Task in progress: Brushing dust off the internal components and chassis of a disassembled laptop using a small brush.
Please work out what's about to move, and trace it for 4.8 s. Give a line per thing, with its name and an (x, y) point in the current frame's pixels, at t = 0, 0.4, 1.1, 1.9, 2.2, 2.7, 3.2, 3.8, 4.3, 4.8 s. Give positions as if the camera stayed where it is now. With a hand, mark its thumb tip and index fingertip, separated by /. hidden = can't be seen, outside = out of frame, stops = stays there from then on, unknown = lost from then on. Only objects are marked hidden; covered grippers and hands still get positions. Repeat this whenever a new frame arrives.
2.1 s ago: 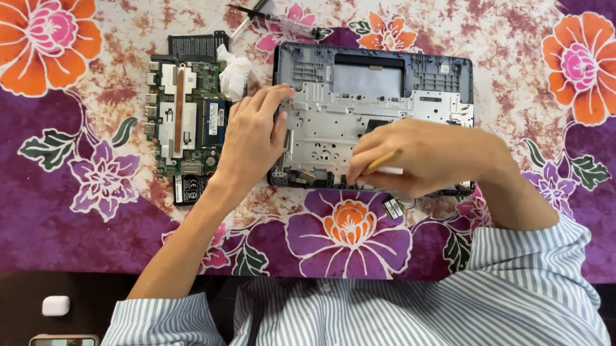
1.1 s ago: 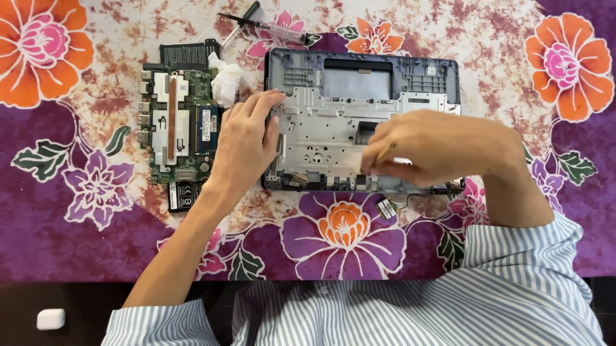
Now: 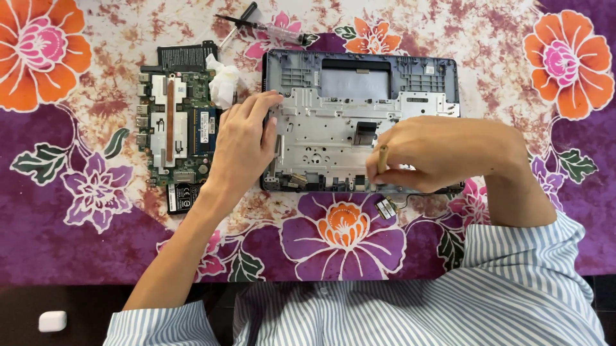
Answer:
small brush with yellow wooden handle: (382, 161) (380, 151) (367, 157) (349, 151) (349, 152) (342, 145) (345, 144) (333, 145) (333, 149) (330, 153)
right hand: (378, 183)/(381, 186) (367, 169)/(354, 168) (347, 170)/(333, 175) (330, 162)/(323, 169) (327, 164)/(323, 172) (322, 154)/(319, 160) (324, 154)/(322, 160) (311, 153)/(307, 159) (311, 168)/(302, 172) (306, 172)/(297, 175)

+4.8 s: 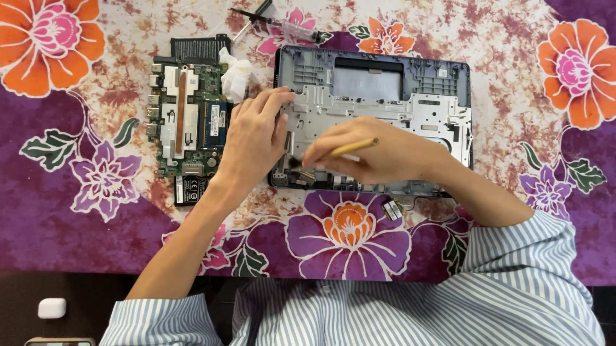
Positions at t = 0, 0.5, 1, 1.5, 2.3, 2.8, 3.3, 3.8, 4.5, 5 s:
small brush with yellow wooden handle: (343, 150) (367, 132) (385, 134) (384, 143) (386, 130) (388, 126) (387, 147) (388, 148) (380, 149) (389, 155)
right hand: (317, 168)/(309, 171) (349, 149)/(341, 150) (375, 154)/(362, 156) (371, 161)/(360, 163) (386, 149)/(384, 153) (378, 145)/(366, 148) (381, 170)/(381, 178) (388, 169)/(411, 173) (381, 169)/(393, 174) (391, 178)/(393, 183)

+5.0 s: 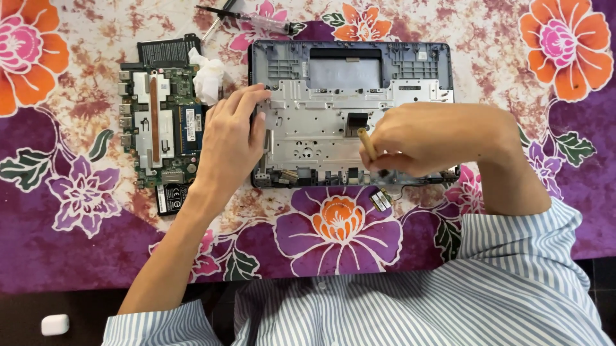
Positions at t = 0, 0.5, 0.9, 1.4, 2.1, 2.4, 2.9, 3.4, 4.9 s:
small brush with yellow wooden handle: (369, 147) (376, 175) (375, 160) (380, 154) (376, 170) (375, 167) (380, 171) (378, 142) (410, 71)
right hand: (372, 170)/(375, 175) (375, 199)/(379, 206) (378, 183)/(400, 185) (383, 173)/(379, 180) (381, 186)/(402, 188) (376, 190)/(371, 195) (379, 190)/(372, 196) (365, 151)/(359, 162) (380, 83)/(377, 95)

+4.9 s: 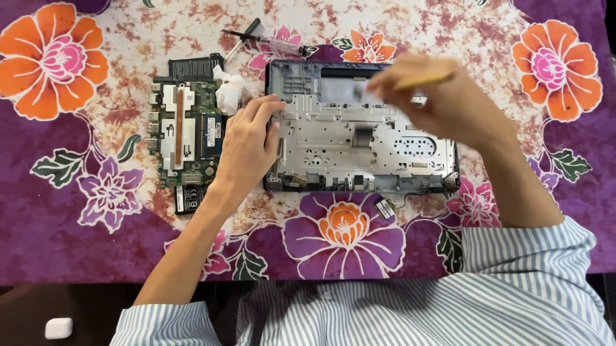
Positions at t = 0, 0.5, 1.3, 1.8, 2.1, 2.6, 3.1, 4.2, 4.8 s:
small brush with yellow wooden handle: (409, 83) (370, 68) (372, 61) (369, 52) (378, 39) (402, 54) (446, 135) (394, 199) (395, 198)
dark blue-grey laptop chassis: (361, 127) (360, 126) (361, 127) (356, 120) (358, 111) (345, 119) (341, 121) (351, 123) (354, 123)
silver metal keyboard backing plate: (364, 138) (364, 138) (364, 138) (359, 131) (357, 125) (336, 135) (315, 115) (354, 101) (357, 101)
left hand: (273, 124)/(283, 108) (306, 165)/(285, 130) (293, 196)/(277, 155) (283, 187)/(255, 148) (277, 178)/(258, 147) (289, 156)/(253, 123) (282, 77)/(288, 63) (380, 59)/(393, 47) (378, 59)/(371, 62)
right hand: (384, 93)/(381, 103) (358, 82)/(362, 75) (356, 73)/(364, 67) (347, 64)/(357, 60) (355, 52)/(365, 48) (375, 59)/(389, 60) (414, 136)/(423, 137) (381, 207)/(375, 202) (384, 201)/(365, 179)

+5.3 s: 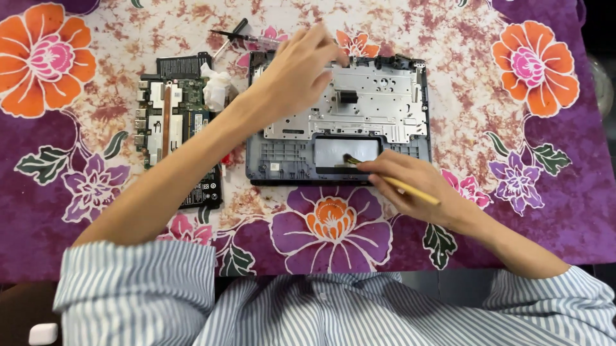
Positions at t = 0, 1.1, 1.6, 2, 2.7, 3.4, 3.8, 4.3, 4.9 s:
small brush with yellow wooden handle: (392, 181) (363, 171) (376, 178) (380, 140) (376, 140) (368, 137) (358, 132) (346, 140) (347, 132)
silver metal keyboard backing plate: (343, 99) (340, 97) (347, 88) (346, 83) (342, 84) (341, 84) (340, 84) stops
left hand: (325, 71)/(343, 67) (269, 132)/(270, 129) (267, 109)/(264, 109) (268, 100)/(265, 99) (269, 100)/(266, 101) (267, 101)/(264, 103) stops
right hand: (372, 181)/(361, 170) (348, 170)/(341, 166) (366, 178)/(361, 176) (371, 138)/(365, 134) (367, 135)/(360, 132) (362, 133)/(357, 134) (346, 128)/(343, 122) (331, 139)/(321, 133) (338, 129)/(325, 123)

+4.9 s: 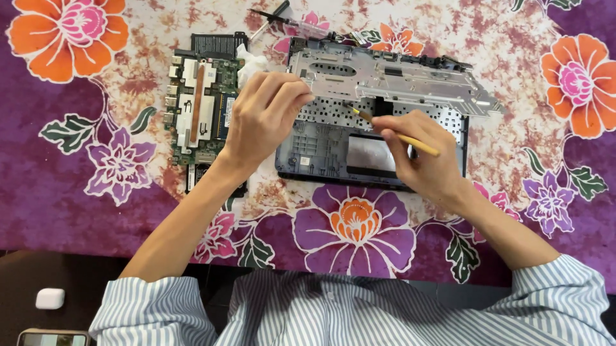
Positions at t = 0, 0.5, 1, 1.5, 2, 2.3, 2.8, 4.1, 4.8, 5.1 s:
small brush with yellow wooden handle: (395, 133) (400, 131) (406, 131) (406, 137) (419, 132) (430, 136) (408, 157) (387, 150) (342, 125) (346, 128)
right hand: (385, 129)/(372, 121) (388, 125)/(375, 124) (399, 127)/(383, 129) (403, 129)/(382, 142) (413, 126)/(394, 134) (427, 123)/(408, 142) (403, 155)/(383, 161) (378, 150)/(367, 151) (345, 126)/(327, 120) (337, 131)/(325, 122)

